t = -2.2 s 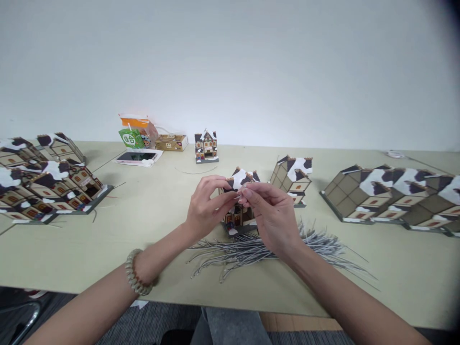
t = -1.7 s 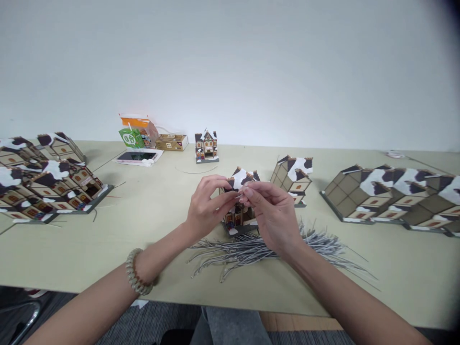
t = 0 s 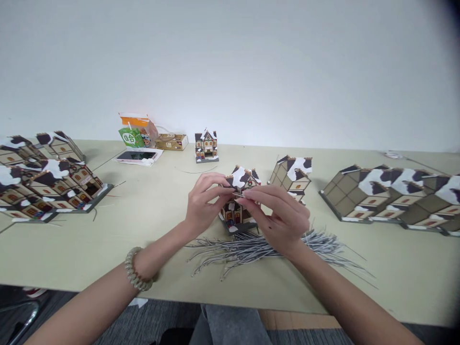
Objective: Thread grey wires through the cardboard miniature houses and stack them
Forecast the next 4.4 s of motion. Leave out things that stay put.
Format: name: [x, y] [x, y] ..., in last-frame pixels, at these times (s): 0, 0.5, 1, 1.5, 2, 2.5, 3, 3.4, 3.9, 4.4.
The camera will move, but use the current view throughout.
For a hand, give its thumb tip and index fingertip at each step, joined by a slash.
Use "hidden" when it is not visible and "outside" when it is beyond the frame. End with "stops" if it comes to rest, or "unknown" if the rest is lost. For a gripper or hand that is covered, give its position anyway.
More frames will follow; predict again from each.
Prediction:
miniature cardboard house with snowy roof: [239, 201] [239, 202] [239, 202] [239, 201] [238, 201] [238, 201] [239, 201] [245, 214] [251, 231] [250, 226]
thin grey wire: [239, 196] [238, 193] [238, 194] [237, 194] [235, 194] [233, 196] [233, 194] [241, 191] [232, 259] [231, 255]
left hand: [232, 191]/[234, 193] [233, 193]/[236, 193] [233, 193]/[236, 195] [231, 191]/[235, 194] [230, 192]/[234, 196] [233, 196]/[239, 182] [235, 200]/[234, 179] [239, 198]/[234, 183] [244, 203]/[243, 205] [240, 201]/[238, 200]
right hand: [243, 199]/[242, 197] [249, 194]/[239, 196] [244, 195]/[238, 194] [242, 196]/[239, 197] [241, 197]/[236, 199] [238, 194]/[233, 198] [239, 191]/[235, 195] [246, 187]/[243, 192] [239, 195]/[243, 197] [241, 191]/[240, 190]

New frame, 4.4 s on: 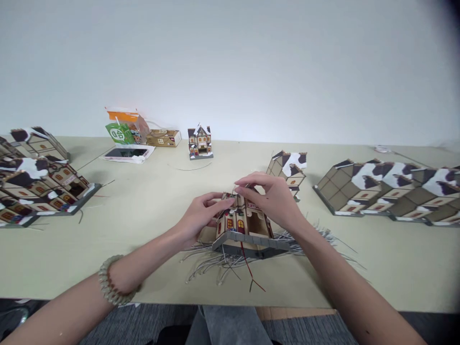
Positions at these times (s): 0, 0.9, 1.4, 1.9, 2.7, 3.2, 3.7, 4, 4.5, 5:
miniature cardboard house with snowy roof: [244, 224] [221, 187] [221, 183] [210, 176] [204, 174] [204, 172] [200, 164] [217, 180] [225, 192] [227, 196]
thin grey wire: [225, 255] [225, 221] [222, 205] [216, 206] [214, 208] [216, 208] [213, 201] hidden hidden hidden
left hand: [234, 199]/[232, 198] [210, 174]/[206, 175] [204, 171]/[200, 173] [193, 165]/[189, 164] [187, 164]/[185, 163] [185, 160]/[186, 159] [185, 157]/[175, 149] [216, 190]/[202, 165] [226, 201]/[217, 177] [227, 200]/[219, 177]
right hand: [236, 189]/[234, 188] [232, 209]/[233, 210] [222, 210]/[222, 215] [222, 215]/[228, 222] [227, 223]/[231, 232] [228, 225]/[232, 232] [223, 217]/[231, 216] [236, 196]/[228, 192] [239, 195]/[230, 196] [239, 194]/[232, 196]

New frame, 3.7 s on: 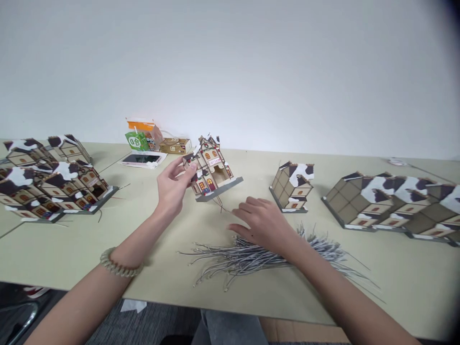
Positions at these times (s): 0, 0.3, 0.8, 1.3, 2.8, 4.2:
miniature cardboard house with snowy roof: [211, 172] [227, 187] [234, 199] [236, 203] [220, 197] [16, 198]
left hand: [198, 165]/[189, 157] [226, 197]/[214, 172] [235, 207]/[227, 185] [236, 206]/[229, 185] [216, 201]/[209, 185] [37, 208]/outside
right hand: [231, 223]/[239, 223] [245, 202]/[239, 199] [248, 202]/[240, 202] [248, 201]/[242, 203] [245, 203]/[237, 196] [234, 215]/[225, 211]

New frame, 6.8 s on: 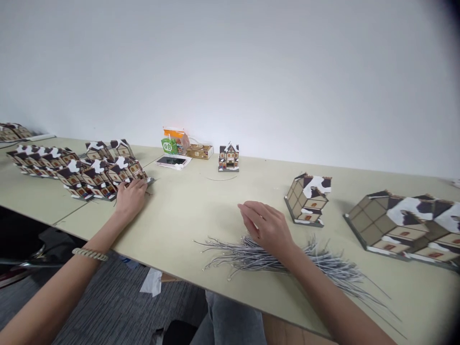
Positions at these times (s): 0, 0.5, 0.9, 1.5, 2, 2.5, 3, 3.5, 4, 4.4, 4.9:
miniature cardboard house with snowy roof: [75, 179] [72, 178] [68, 179] [58, 181] [58, 181] hidden hidden hidden hidden hidden hidden
miniature cardboard house with snowy roof: [308, 198] [308, 198] [308, 198] [308, 198] [308, 198] [308, 198] [304, 195] [255, 191] [249, 188] stops
miniature cardboard house with snowy roof: [129, 177] [132, 177] [132, 177] [120, 178] [103, 178] [116, 177] hidden hidden hidden hidden hidden
miniature cardboard house with snowy roof: [101, 179] [101, 179] [96, 179] [84, 177] [84, 177] hidden hidden hidden hidden hidden hidden
thin grey wire: hidden hidden hidden hidden hidden hidden hidden hidden hidden [280, 231] [280, 180]
left hand: [142, 190]/[149, 187] [113, 184]/[92, 181] unknown
right hand: [246, 214]/[238, 209] [243, 215]/[235, 211] [243, 216]/[235, 211] [244, 216]/[235, 211] [241, 218]/[233, 213] [256, 202]/[250, 197] [316, 172]/[318, 171] [276, 191]/[279, 200] [250, 230]/[249, 232] [258, 207]/[259, 210] [307, 171]/[305, 173]

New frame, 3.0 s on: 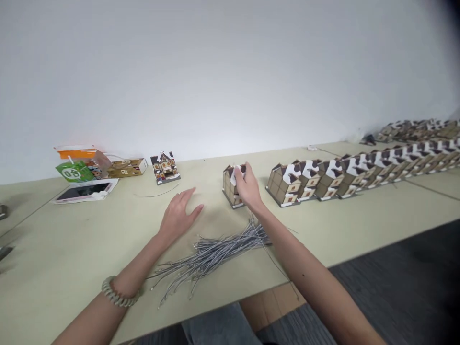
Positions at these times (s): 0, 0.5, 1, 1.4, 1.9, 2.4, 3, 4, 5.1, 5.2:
miniature cardboard house with snowy roof: [236, 186] [197, 198] [192, 196] [191, 195] [192, 196] [196, 198] [196, 198] [202, 196] [206, 199] [206, 200]
thin grey wire: hidden hidden hidden [224, 227] [211, 181] [184, 208] [185, 195] [240, 191] [240, 195] [240, 195]
left hand: [202, 204]/[195, 188] [204, 203]/[189, 180] [197, 202]/[185, 180] [198, 202]/[187, 179] [191, 198]/[180, 172] [200, 198]/[200, 193] [196, 193]/[195, 191] [195, 195]/[190, 188] [201, 199]/[195, 186] [201, 200]/[195, 186]
right hand: [237, 166]/[240, 164] [214, 191]/[218, 198] [201, 237]/[202, 240] [200, 213]/[202, 216] [227, 168]/[228, 169] [231, 168]/[229, 167] [208, 190]/[204, 187] [211, 188]/[214, 186] [213, 188]/[210, 190] [214, 187]/[210, 189]

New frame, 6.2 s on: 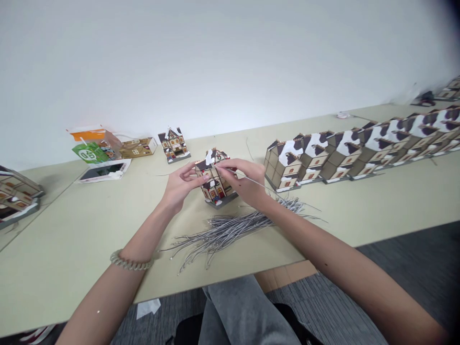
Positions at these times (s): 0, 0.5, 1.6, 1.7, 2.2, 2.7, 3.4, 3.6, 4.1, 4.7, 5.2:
thin grey wire: [253, 181] [248, 187] [248, 186] [248, 186] [250, 180] [247, 182] [241, 176] [237, 174] [225, 171] [221, 167] [217, 170]
right hand: [221, 168]/[215, 171] [216, 172]/[215, 176] [213, 173]/[215, 177] [214, 173]/[214, 176] [216, 170]/[217, 172] [213, 175]/[214, 176] [215, 171]/[216, 173] [213, 173]/[214, 172] [218, 167]/[216, 170] [222, 163]/[222, 165] [216, 169]/[218, 168]

